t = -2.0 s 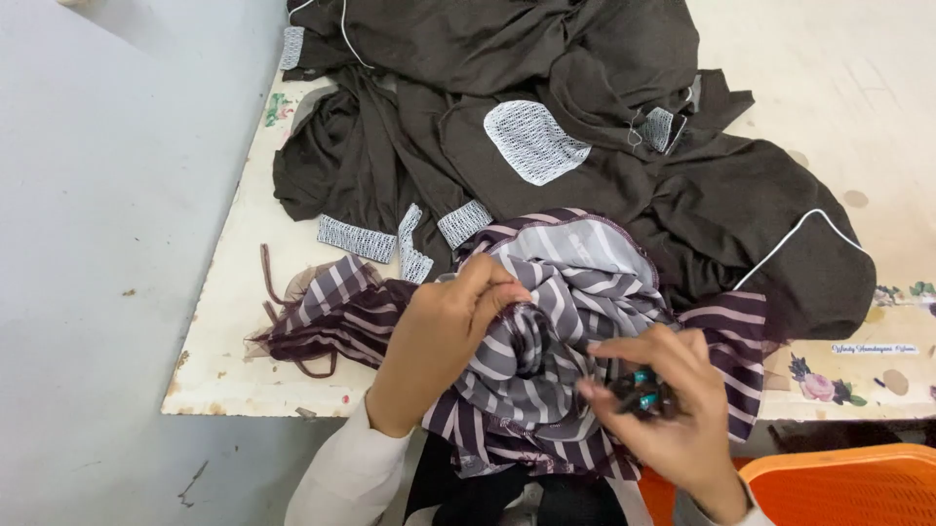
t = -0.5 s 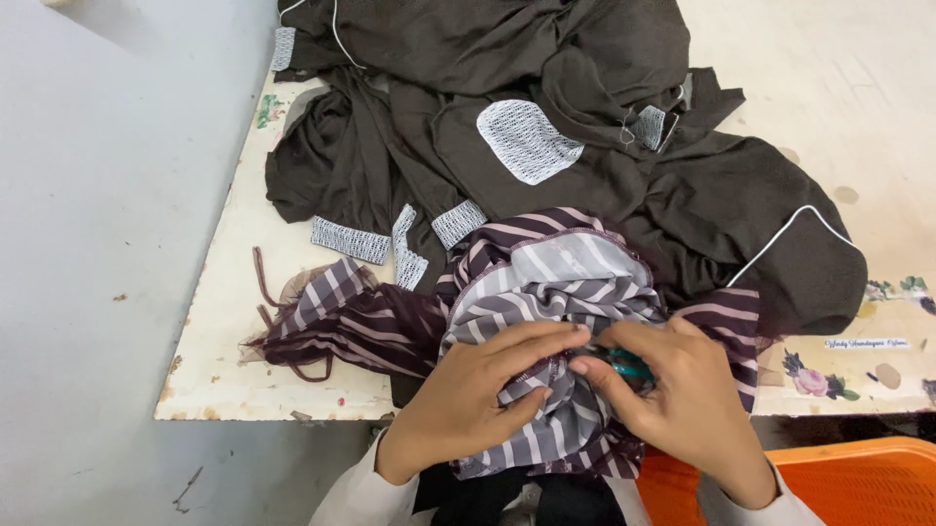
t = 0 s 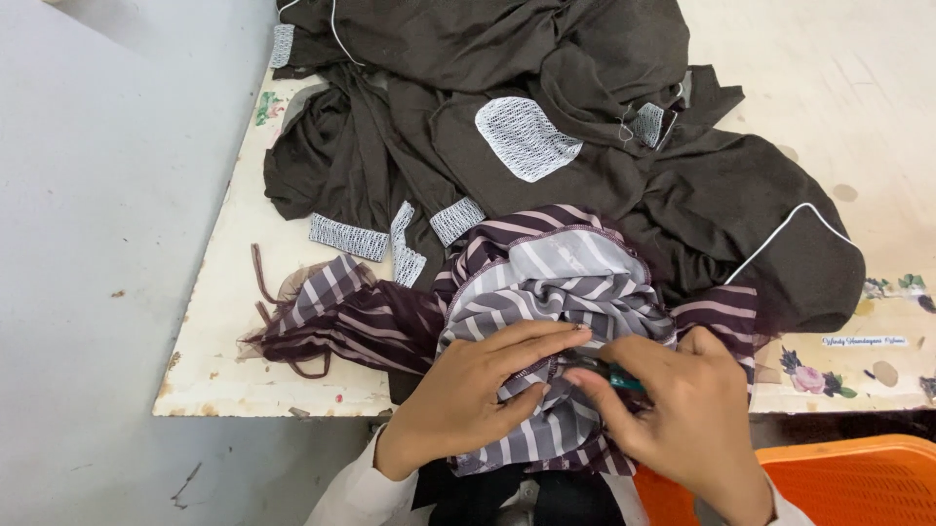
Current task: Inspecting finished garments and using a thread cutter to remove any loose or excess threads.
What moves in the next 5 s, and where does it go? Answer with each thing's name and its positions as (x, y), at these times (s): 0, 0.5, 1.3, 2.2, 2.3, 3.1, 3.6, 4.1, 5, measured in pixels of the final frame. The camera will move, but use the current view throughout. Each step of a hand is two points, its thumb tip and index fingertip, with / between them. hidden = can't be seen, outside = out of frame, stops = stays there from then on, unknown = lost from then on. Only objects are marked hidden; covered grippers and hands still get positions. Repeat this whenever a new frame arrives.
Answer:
teal and black thread cutter: (614, 374) (622, 378) (595, 384) (597, 388) (604, 405) (594, 449) (586, 480) (659, 482) (656, 478)
left hand: (546, 378)/(588, 333) (541, 389)/(570, 314) (532, 382)/(552, 302) (503, 466)/(503, 369) (400, 461)/(416, 474) (527, 406)/(535, 392) (534, 422)/(528, 391) (536, 412)/(529, 411) (539, 414)/(544, 398)
right hand: (575, 371)/(607, 371) (549, 405)/(585, 342) (564, 383)/(576, 365) (587, 388)/(556, 368) (575, 377)/(568, 374) (611, 430)/(591, 429) (569, 425)/(567, 410) (606, 441)/(608, 440) (621, 451)/(612, 445)

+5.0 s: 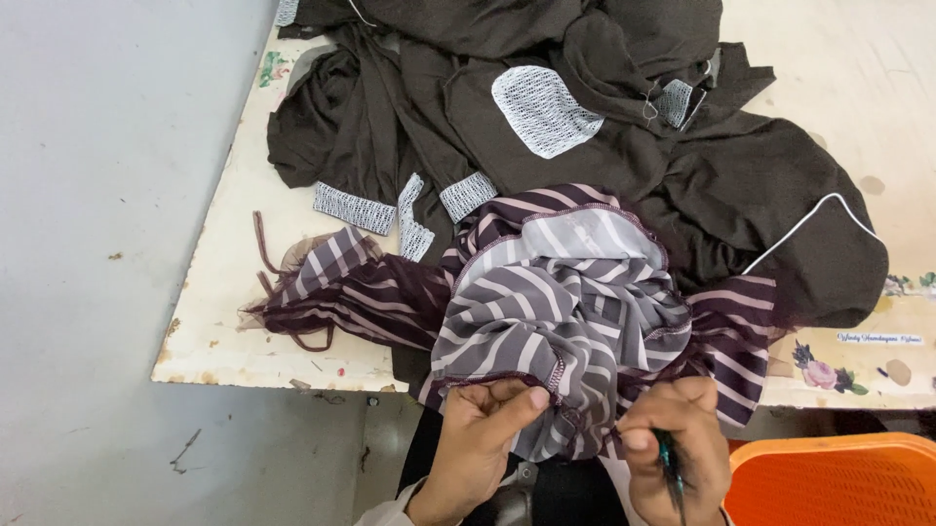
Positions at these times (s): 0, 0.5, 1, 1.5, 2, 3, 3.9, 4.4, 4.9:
purple striped garment: (553, 316) (554, 314) (549, 313) (549, 315) (548, 315) (555, 316) (541, 318) (536, 341) (543, 351)
teal and black thread cutter: (668, 465) (635, 477) (615, 460) (587, 459) (686, 497) (637, 417) (662, 323) (633, 447) hidden
left hand: (546, 395)/(551, 379) (538, 381)/(500, 414) (510, 362)/(489, 385) (518, 372)/(501, 383) (517, 371)/(502, 331) (543, 411)/(549, 393) (460, 431)/(445, 441) unknown
right hand: (634, 436)/(623, 428) (601, 425)/(587, 423) (585, 431)/(577, 439) (579, 406)/(567, 390) (645, 472)/(644, 482) (569, 397)/(575, 369) (640, 312)/(630, 288) (564, 460)/(574, 439) (623, 376)/(607, 345)

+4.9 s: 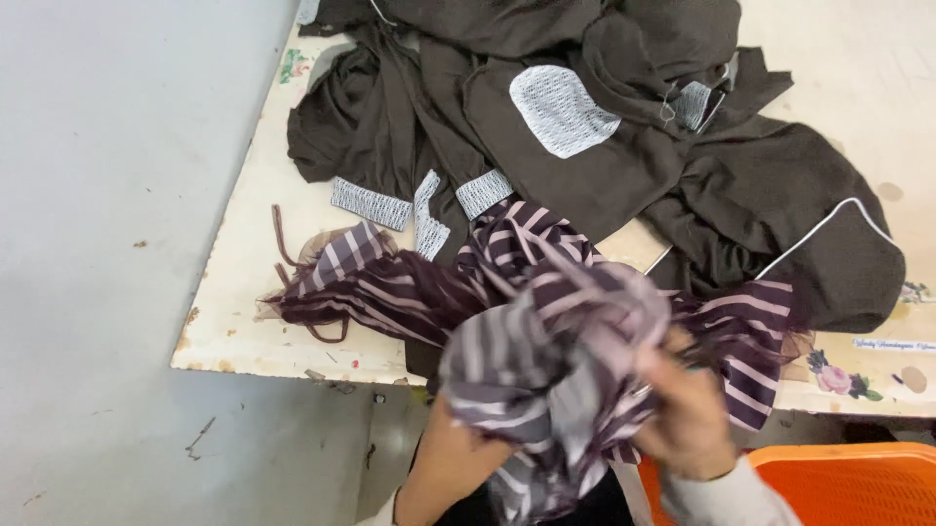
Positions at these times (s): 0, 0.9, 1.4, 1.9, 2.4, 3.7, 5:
purple striped garment: (556, 343) (579, 202) (564, 183) (560, 240) (563, 245) (565, 249) (563, 256)
teal and black thread cutter: hidden hidden hidden hidden (740, 248) (666, 388) (715, 399)
left hand: (583, 500)/(563, 422) outside outside (484, 210)/(452, 169) (501, 262)/(492, 221) (595, 322)/(596, 310) (652, 356)/(637, 300)
right hand: (635, 368)/(620, 339) outside outside (638, 216)/(645, 201) (683, 216)/(688, 214) (656, 315)/(619, 309) (681, 335)/(675, 320)

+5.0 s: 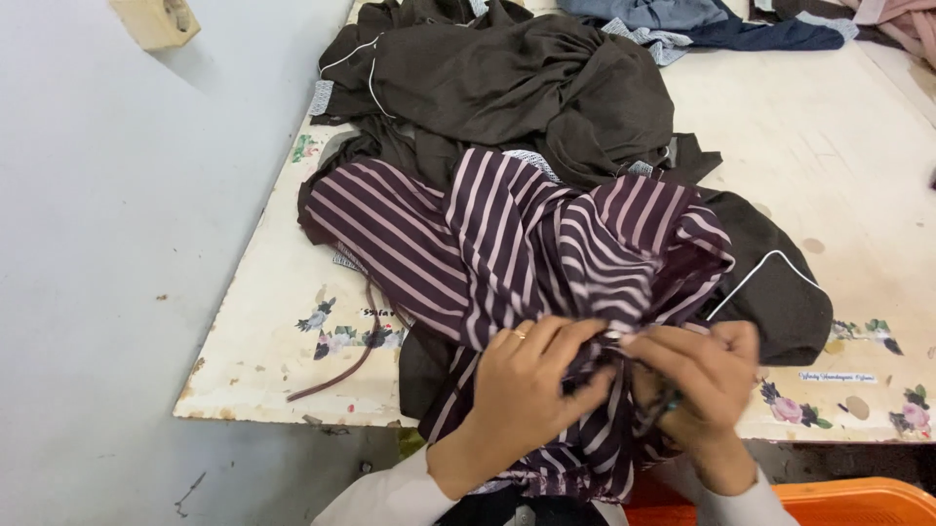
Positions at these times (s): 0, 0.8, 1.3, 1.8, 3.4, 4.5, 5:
purple striped garment: (541, 300) (863, 364) outside (838, 525) (838, 525) hidden hidden
dark brown garment with white piping: (758, 263) (758, 263) (758, 263) (639, 226) (768, 274) (606, 193) (574, 209)
left hand: (611, 370)/(598, 326) outside outside (607, 262)/(605, 204) (616, 195)/(637, 158) (262, 270)/(283, 222) (518, 119)/(475, 89)

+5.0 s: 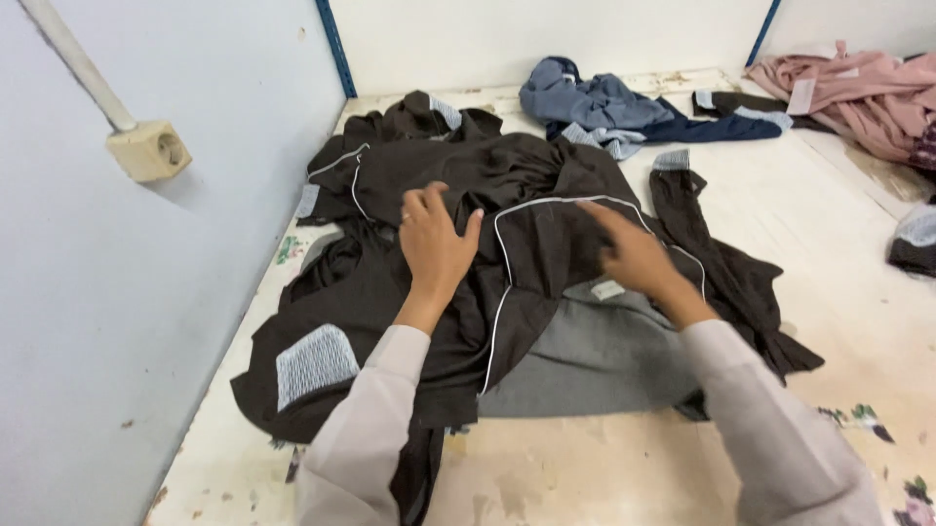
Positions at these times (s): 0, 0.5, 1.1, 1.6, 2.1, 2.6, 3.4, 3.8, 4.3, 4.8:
teal and black thread cutter: hidden hidden outside (637, 406) (602, 390) (582, 386) (545, 380) (565, 364) (537, 371) (545, 371)
dark brown garment with white piping: (541, 300) (513, 280) (507, 367) (510, 365) (530, 356) (527, 346) (517, 333) stops
left hand: (482, 220)/(441, 195) (261, 222)/(284, 200) (55, 449)/(101, 412) (343, 434)/(383, 405) (531, 453)/(518, 425) (514, 360)/(513, 324) (519, 373)/(523, 349) (515, 376)/(511, 364) (501, 376)/(505, 384) (511, 380)/(506, 395)
right hand: (605, 255)/(583, 201) (629, 377)/(624, 367) outside (594, 420)/(570, 409) (558, 409)/(554, 379) (545, 348)/(547, 328) (525, 368)/(521, 347) (532, 351)/(526, 344) (519, 370)/(519, 353) (527, 373)/(525, 361)

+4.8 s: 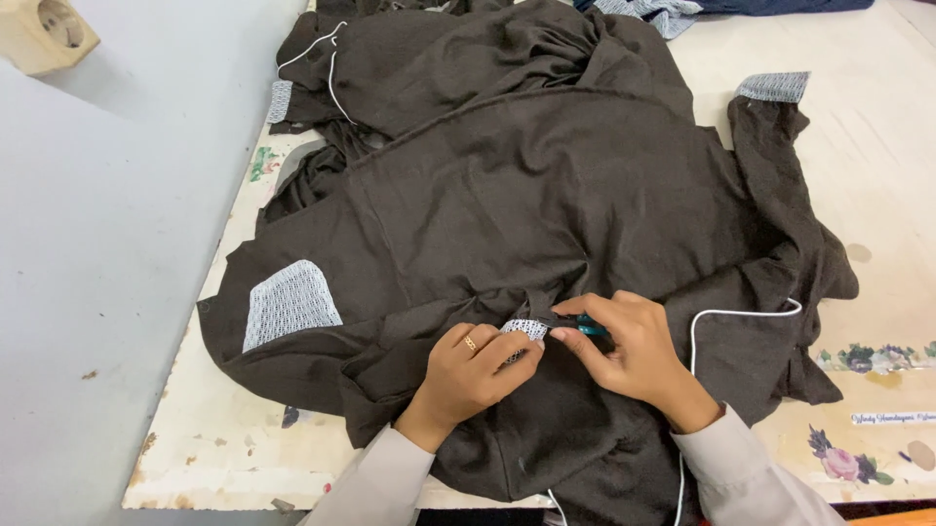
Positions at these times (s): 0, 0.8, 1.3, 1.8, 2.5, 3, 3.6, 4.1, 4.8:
teal and black thread cutter: (579, 324) (577, 330) (630, 301) (647, 301) (813, 203) (570, 383) (562, 288) (570, 302) (757, 325)
dark brown garment with white piping: (538, 270) (537, 267) (539, 266) (538, 271) (538, 282) (539, 299) (530, 287) (526, 282) (520, 291)
left hand: (536, 337)/(529, 354) (524, 308)/(523, 287) (456, 286)/(478, 280) (500, 301)/(515, 326) (421, 285)/(374, 235) (499, 308)/(465, 249) (502, 314)/(474, 270) (481, 315)/(495, 345) (515, 451)/(517, 450)
right hand: (555, 326)/(553, 311) (526, 335)/(538, 308) (608, 281)/(589, 289) (629, 276)/(608, 287) (790, 216)/(799, 200) (538, 427)/(523, 388) (515, 292)/(513, 298) (526, 305)/(517, 297) (701, 341)/(746, 232)

